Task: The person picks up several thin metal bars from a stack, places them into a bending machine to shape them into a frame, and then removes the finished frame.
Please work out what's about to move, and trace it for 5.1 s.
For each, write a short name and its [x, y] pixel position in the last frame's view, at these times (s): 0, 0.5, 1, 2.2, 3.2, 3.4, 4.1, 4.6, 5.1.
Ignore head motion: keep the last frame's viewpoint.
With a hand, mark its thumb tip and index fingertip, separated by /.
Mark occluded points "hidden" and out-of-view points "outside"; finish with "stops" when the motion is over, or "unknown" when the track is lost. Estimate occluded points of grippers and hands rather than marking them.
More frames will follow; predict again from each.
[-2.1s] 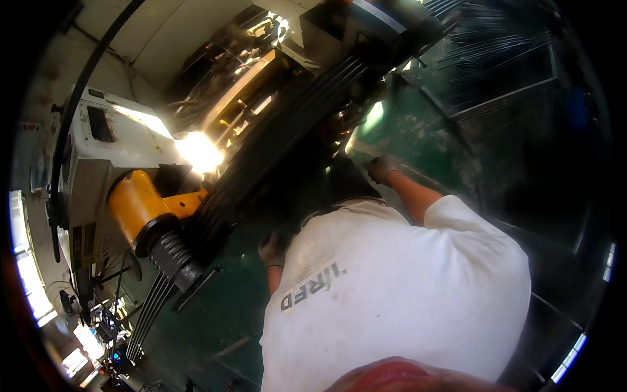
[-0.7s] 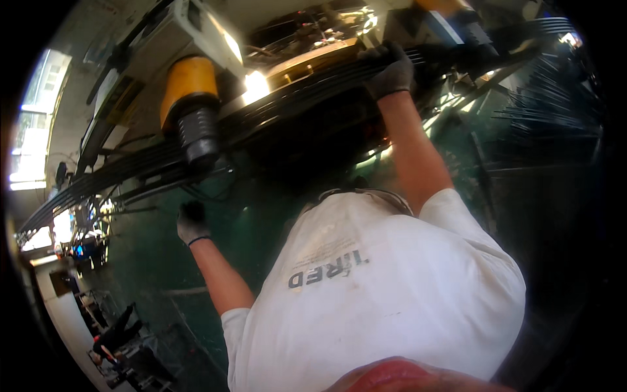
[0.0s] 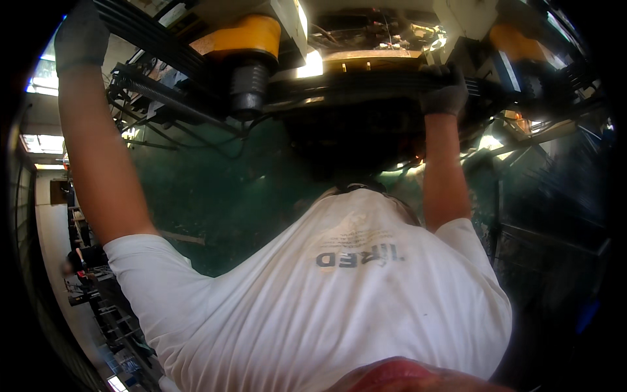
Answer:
bundle of thin black metal bars: [364, 86] [366, 84] [365, 85] [361, 91] [386, 90] [388, 104] [523, 270] [553, 299] [590, 281]
right hand: [455, 66]/[450, 66] [455, 66]/[449, 65] [456, 66]/[451, 67] [448, 75]/[441, 78] [441, 78]/[431, 75] [451, 86]/[441, 84] [550, 260]/[547, 257] [581, 274]/[576, 275] [592, 270]/[590, 274]

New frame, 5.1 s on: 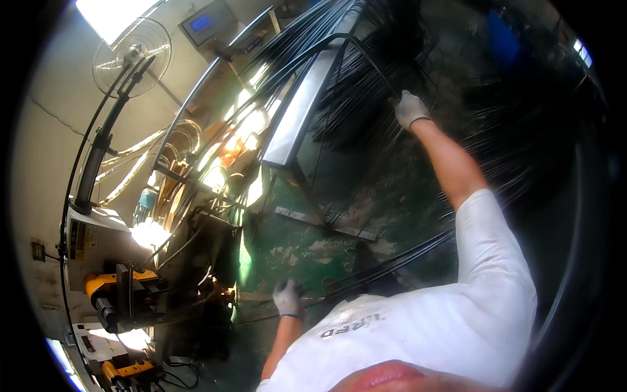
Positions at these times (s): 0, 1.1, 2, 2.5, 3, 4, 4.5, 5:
left hand: [292, 278]/[291, 277] [266, 230]/[253, 223] outside outside outside outside outside outside
right hand: [391, 93]/[402, 94] [305, 278]/[296, 269] [260, 359]/[256, 349] [257, 390]/[261, 380] outside outside outside outside

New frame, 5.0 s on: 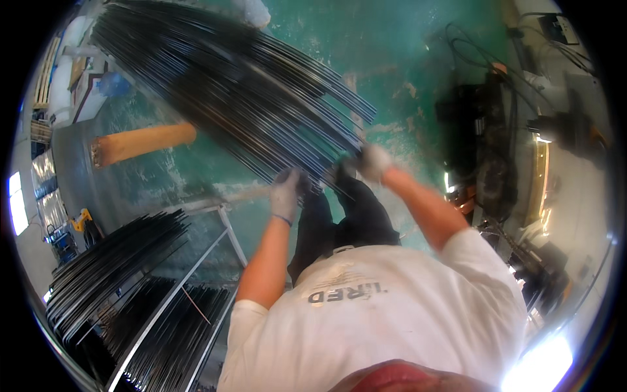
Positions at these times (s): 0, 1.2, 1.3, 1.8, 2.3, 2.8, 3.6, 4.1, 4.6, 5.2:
bundle of thin black metal bars: [265, 86] [403, 259] [417, 266] [455, 242] [522, 185] [534, 179] [550, 170] [546, 177] [548, 159] [542, 191]
left hand: [295, 169]/[301, 170] [354, 179]/[361, 191] [377, 193]/[382, 203] [517, 220]/[512, 222] [577, 141]/[577, 148] [561, 65]/[562, 73] [557, 40]/[557, 49] [548, 36]/[548, 43] [553, 45]/[553, 52] [521, 42]/[523, 41]
right hand: [345, 160]/[361, 163] [461, 330]/[459, 332] [467, 323]/[466, 326] [477, 320]/[476, 323] [520, 279]/[523, 268] [529, 288]/[530, 282] [561, 256]/[558, 254] [552, 260]/[550, 259] [566, 217]/[563, 218] [558, 245]/[550, 243]

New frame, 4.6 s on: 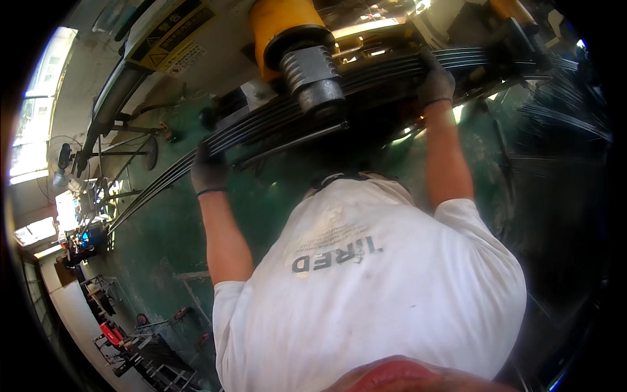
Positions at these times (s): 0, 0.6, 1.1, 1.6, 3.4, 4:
bundle of thin black metal bars: [348, 78] [388, 69] [400, 62] [389, 66] [400, 57] [383, 58]
left hand: [198, 144]/[207, 137] [232, 175]/[228, 169] [280, 189]/[279, 190] [275, 211]/[274, 213] [313, 174]/[314, 172] [296, 168]/[293, 162]
right hand: [421, 52]/[422, 52] [459, 48]/[457, 57] [463, 47]/[458, 52] [485, 45]/[483, 47] [448, 157]/[445, 161] [479, 39]/[467, 31]

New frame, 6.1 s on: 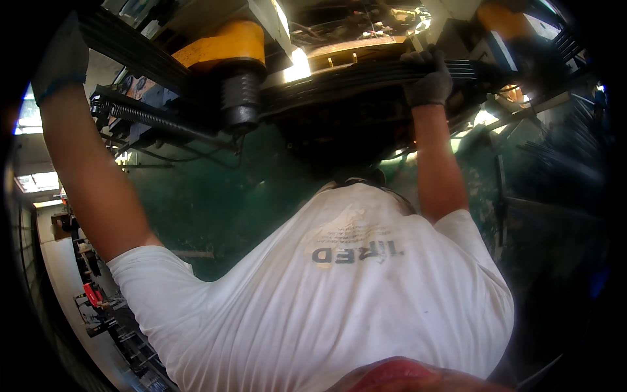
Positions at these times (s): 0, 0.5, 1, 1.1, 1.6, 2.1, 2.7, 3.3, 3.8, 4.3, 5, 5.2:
bundle of thin black metal bars: [353, 80] [352, 80] [352, 82] [350, 86] [348, 89] [350, 93] [417, 157] [518, 228] [567, 259] [586, 241] hidden hidden
right hand: [440, 51]/[430, 48] [439, 50]/[432, 49] [437, 52]/[431, 55] [434, 57]/[427, 58] [430, 60]/[422, 59] [429, 63]/[416, 61] [474, 132]/[464, 129] [564, 230]/[561, 228] [588, 238]/[585, 239] [600, 225]/[599, 231] [513, 244]/[514, 239] [502, 229]/[501, 225]

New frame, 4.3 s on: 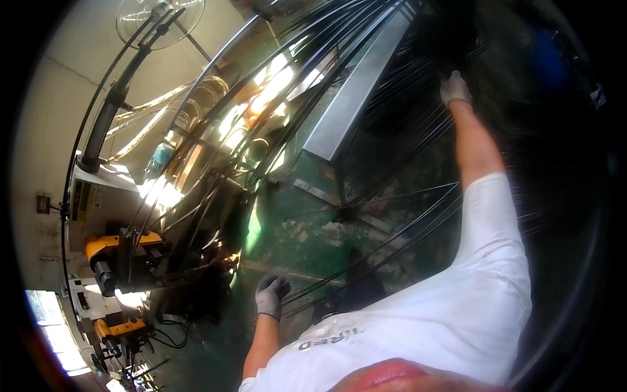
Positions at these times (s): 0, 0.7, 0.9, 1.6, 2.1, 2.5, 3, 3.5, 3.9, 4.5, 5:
left hand: [276, 282]/[276, 277] [288, 340]/[286, 336] [283, 369]/[283, 366] outside outside outside outside outside outside outside outside
right hand: [442, 73]/[457, 75] [330, 274]/[334, 264] [314, 269]/[315, 262] [257, 371]/[253, 363] outside/[250, 388] outside outside outside outside outside outside

